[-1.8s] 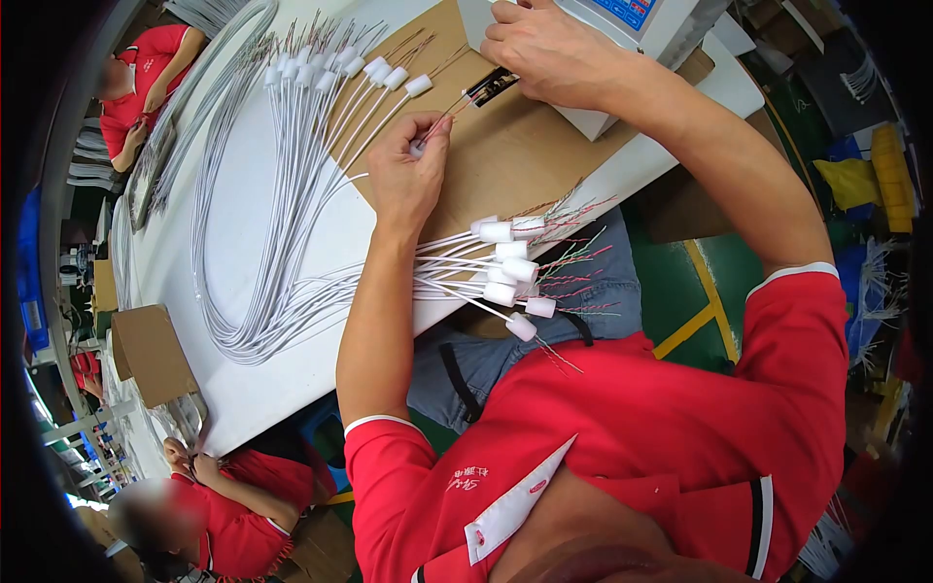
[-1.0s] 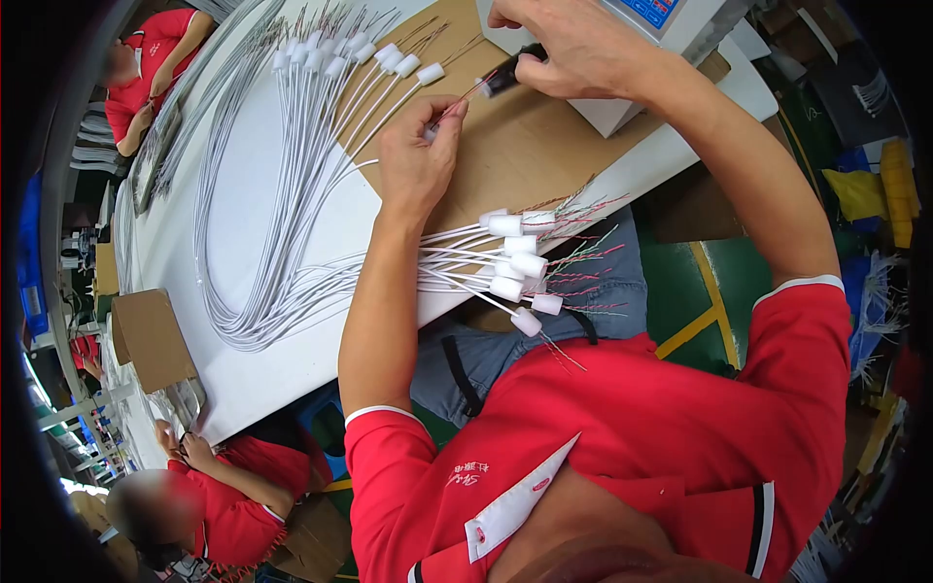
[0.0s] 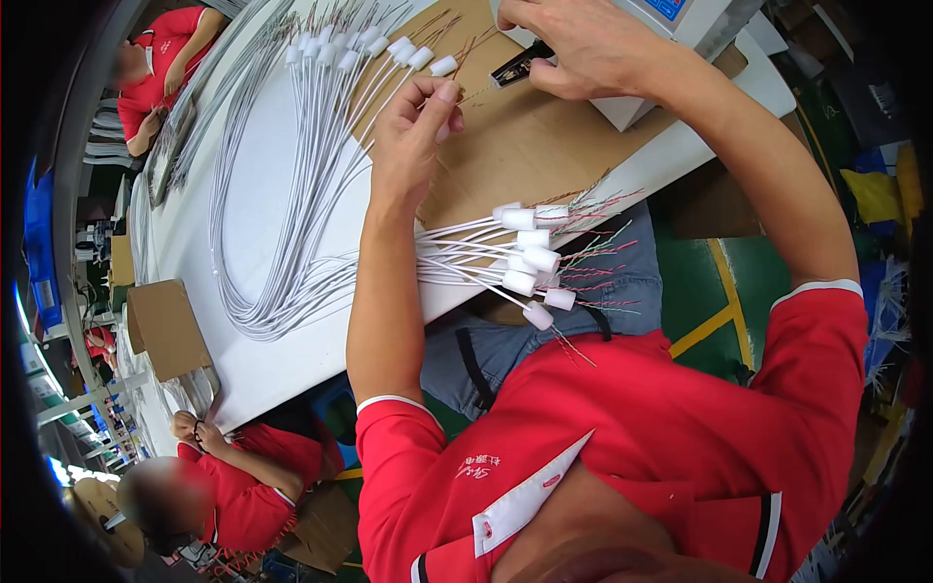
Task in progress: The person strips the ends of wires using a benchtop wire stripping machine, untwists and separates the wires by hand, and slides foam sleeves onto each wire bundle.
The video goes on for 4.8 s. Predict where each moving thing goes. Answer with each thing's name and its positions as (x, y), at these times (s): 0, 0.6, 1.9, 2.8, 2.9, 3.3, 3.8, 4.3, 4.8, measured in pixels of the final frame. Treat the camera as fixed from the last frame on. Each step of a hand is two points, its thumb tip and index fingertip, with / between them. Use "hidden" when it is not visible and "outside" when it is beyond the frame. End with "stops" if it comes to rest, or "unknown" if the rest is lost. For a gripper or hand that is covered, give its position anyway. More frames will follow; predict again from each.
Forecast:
white cable with foam sleeve: (442, 131) (438, 131) (457, 132) (453, 127) (453, 127) (441, 126) (426, 147) (425, 124) (477, 75)
left hand: (452, 86)/(457, 90) (462, 99)/(460, 98) (476, 103)/(475, 97) (483, 102)/(478, 97) (485, 105)/(476, 91) (457, 140)/(447, 121) (442, 175)/(444, 140) (435, 160)/(437, 147) (424, 127)/(429, 116)
right hand: (539, 62)/(524, 25) (544, 49)/(541, 41) (547, 50)/(541, 43) (537, 67)/(527, 24) (539, 69)/(525, 26) (549, 65)/(536, 37) (535, 66)/(503, 39) (456, 97)/(441, 95) (494, 62)/(490, 51)

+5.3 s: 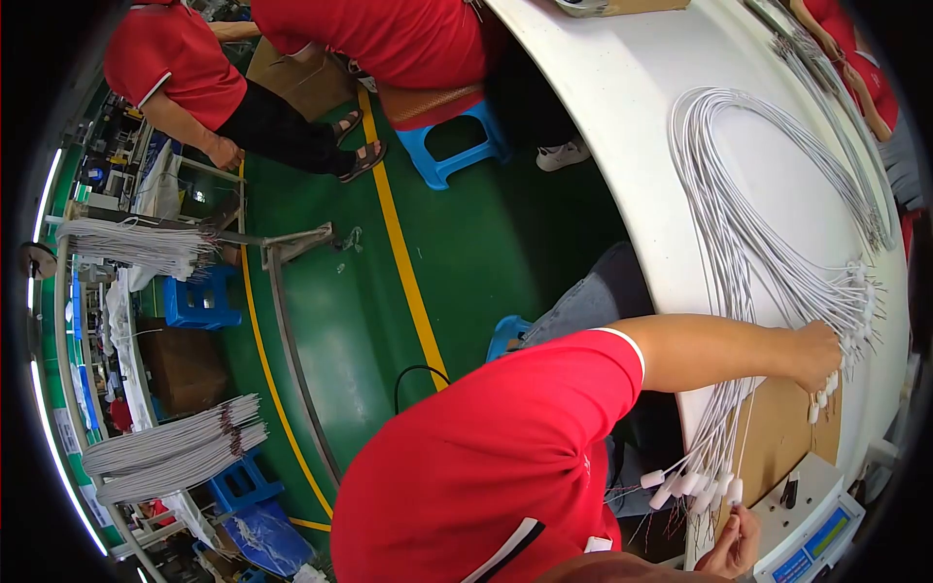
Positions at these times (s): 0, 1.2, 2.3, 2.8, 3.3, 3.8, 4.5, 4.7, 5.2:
white cable with foam sleeve: (813, 412) (813, 412) (806, 421) (795, 466) (777, 459) (777, 458) (777, 450) stops
left hand: (814, 386)/(813, 373) (805, 367)/(809, 362) (805, 391)/(809, 389) (798, 461)/(813, 469) (781, 489)/(807, 496) (780, 490)/(807, 493) (790, 487)/(791, 490) stops
right hand: (736, 522)/(742, 507) (715, 553)/(726, 549) (735, 544)/(744, 542) (803, 520)/(803, 511) (789, 525)/(802, 517) (792, 528)/(806, 523) (791, 520)/(805, 515) (790, 514)/(806, 509) (791, 501)/(807, 496)

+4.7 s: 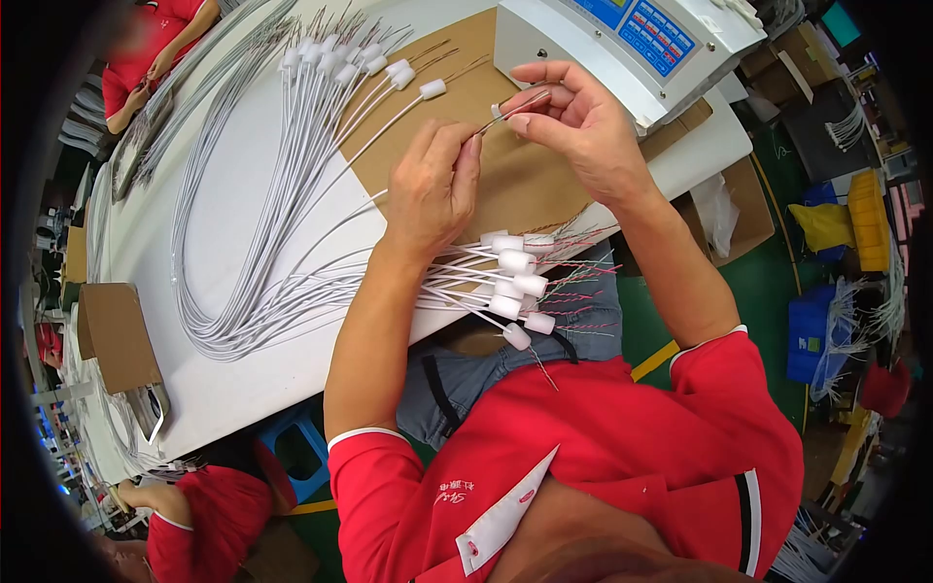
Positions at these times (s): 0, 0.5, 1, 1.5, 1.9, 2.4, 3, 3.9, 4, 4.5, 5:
white cable with foam sleeve: (456, 157) (458, 159) (458, 155) (462, 155) (450, 162) (457, 165) (435, 148) (428, 154) (435, 159) (435, 155) (448, 152)
left hand: (471, 140)/(475, 130) (468, 140)/(474, 125) (472, 139)/(469, 124) (471, 146)/(479, 120) (489, 161)/(481, 120) (500, 167)/(483, 119) (475, 153)/(460, 104) (467, 140)/(462, 122) (468, 142)/(465, 131) (471, 136)/(467, 130) (477, 134)/(474, 130)
right hand: (517, 117)/(516, 72) (492, 127)/(494, 84) (491, 118)/(492, 74) (517, 102)/(498, 73) (510, 121)/(491, 98) (505, 118)/(491, 107) (525, 169)/(515, 163) (525, 123)/(513, 116) (527, 118)/(514, 114) (519, 124)/(512, 118) (549, 93)/(546, 86)

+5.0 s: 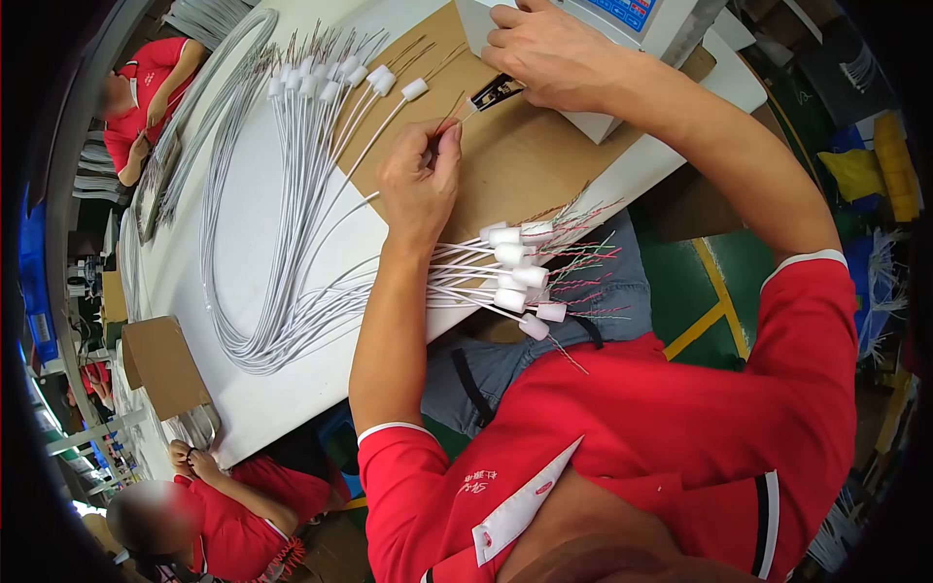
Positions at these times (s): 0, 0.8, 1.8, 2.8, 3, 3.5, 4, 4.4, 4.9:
left hand: (453, 131)/(450, 128) (456, 126)/(451, 122) (454, 128)/(449, 127) (456, 122)/(450, 118) (450, 119)/(448, 118) (432, 116)/(435, 119) (454, 116)/(449, 113) (453, 131)/(453, 123) (454, 129)/(454, 120)
right hand: (521, 73)/(518, 66) (518, 73)/(514, 67) (517, 73)/(512, 67) (511, 72)/(495, 47) (510, 77)/(493, 49) (516, 97)/(494, 56) (519, 74)/(511, 64) (514, 70)/(508, 65) (512, 71)/(508, 67)

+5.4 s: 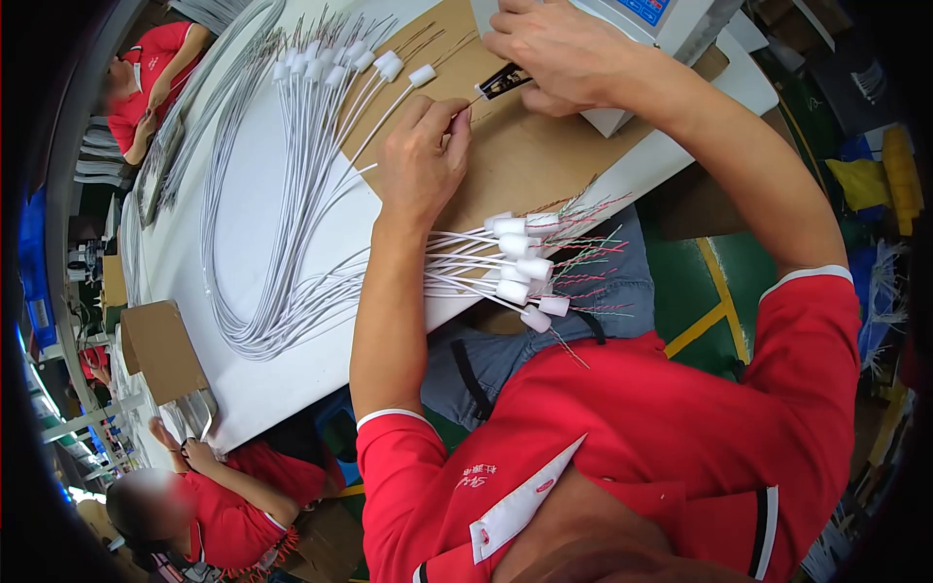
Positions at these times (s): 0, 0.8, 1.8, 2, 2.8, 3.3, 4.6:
white cable with foam sleeve: (445, 140) (447, 137) (424, 149) (422, 149) (424, 147) (424, 150) (442, 141)
left hand: (462, 113)/(463, 105) (474, 116)/(463, 101) (433, 175)/(427, 154) (434, 175)/(434, 150) (431, 172)/(431, 151) (436, 169)/(434, 145) (448, 178)/(444, 158)
right hand: (527, 73)/(517, 49) (522, 81)/(508, 39) (485, 193)/(418, 150) (536, 489)/(460, 500) (564, 522)/(497, 536) (567, 528)/(496, 539) (429, 190)/(381, 99)

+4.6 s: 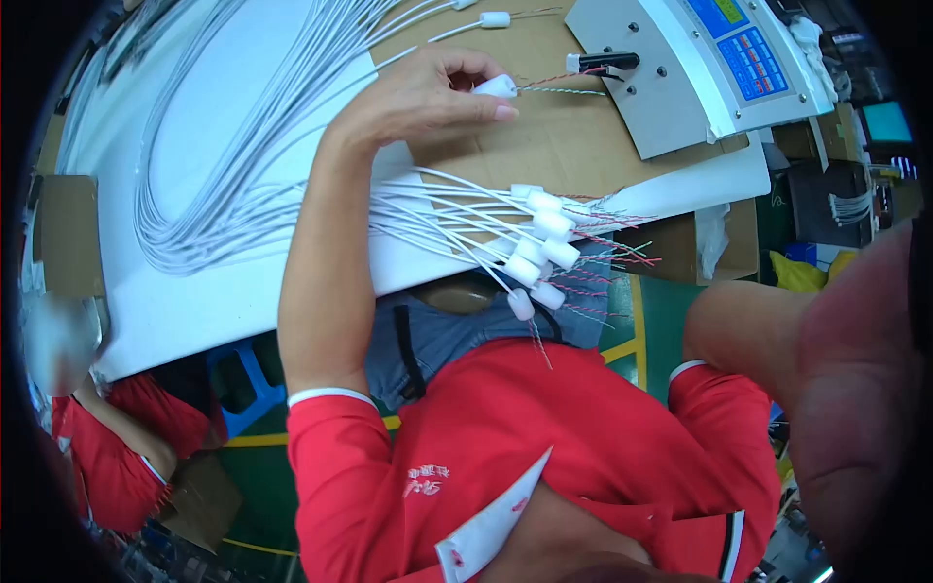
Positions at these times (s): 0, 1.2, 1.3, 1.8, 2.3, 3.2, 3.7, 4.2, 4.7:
white cable with foam sleeve: (496, 89) (530, 184) stops
white cable with foam sleeve: (494, 20) (494, 20) (494, 20) (494, 20) (494, 20) (530, 98) (520, 89) (519, 100) (479, 103)
left hand: (511, 126)/(503, 105) (374, 46)/(367, 40) (370, 51)/(360, 43) (376, 46)/(363, 36) (410, 49)/(403, 43) (562, 110)/(581, 54) (551, 93)/(571, 49) (555, 97)/(576, 63) (535, 90)/(525, 111)
right hand: (682, 137)/(717, 39) (531, 208)/(540, 165) (541, 205)/(554, 166) (636, 65)/(647, 35) (637, 68)/(652, 38) (598, 82)/(594, 75) (654, 75)/(659, 49) (644, 65)/(656, 40) (614, 123)/(610, 87)

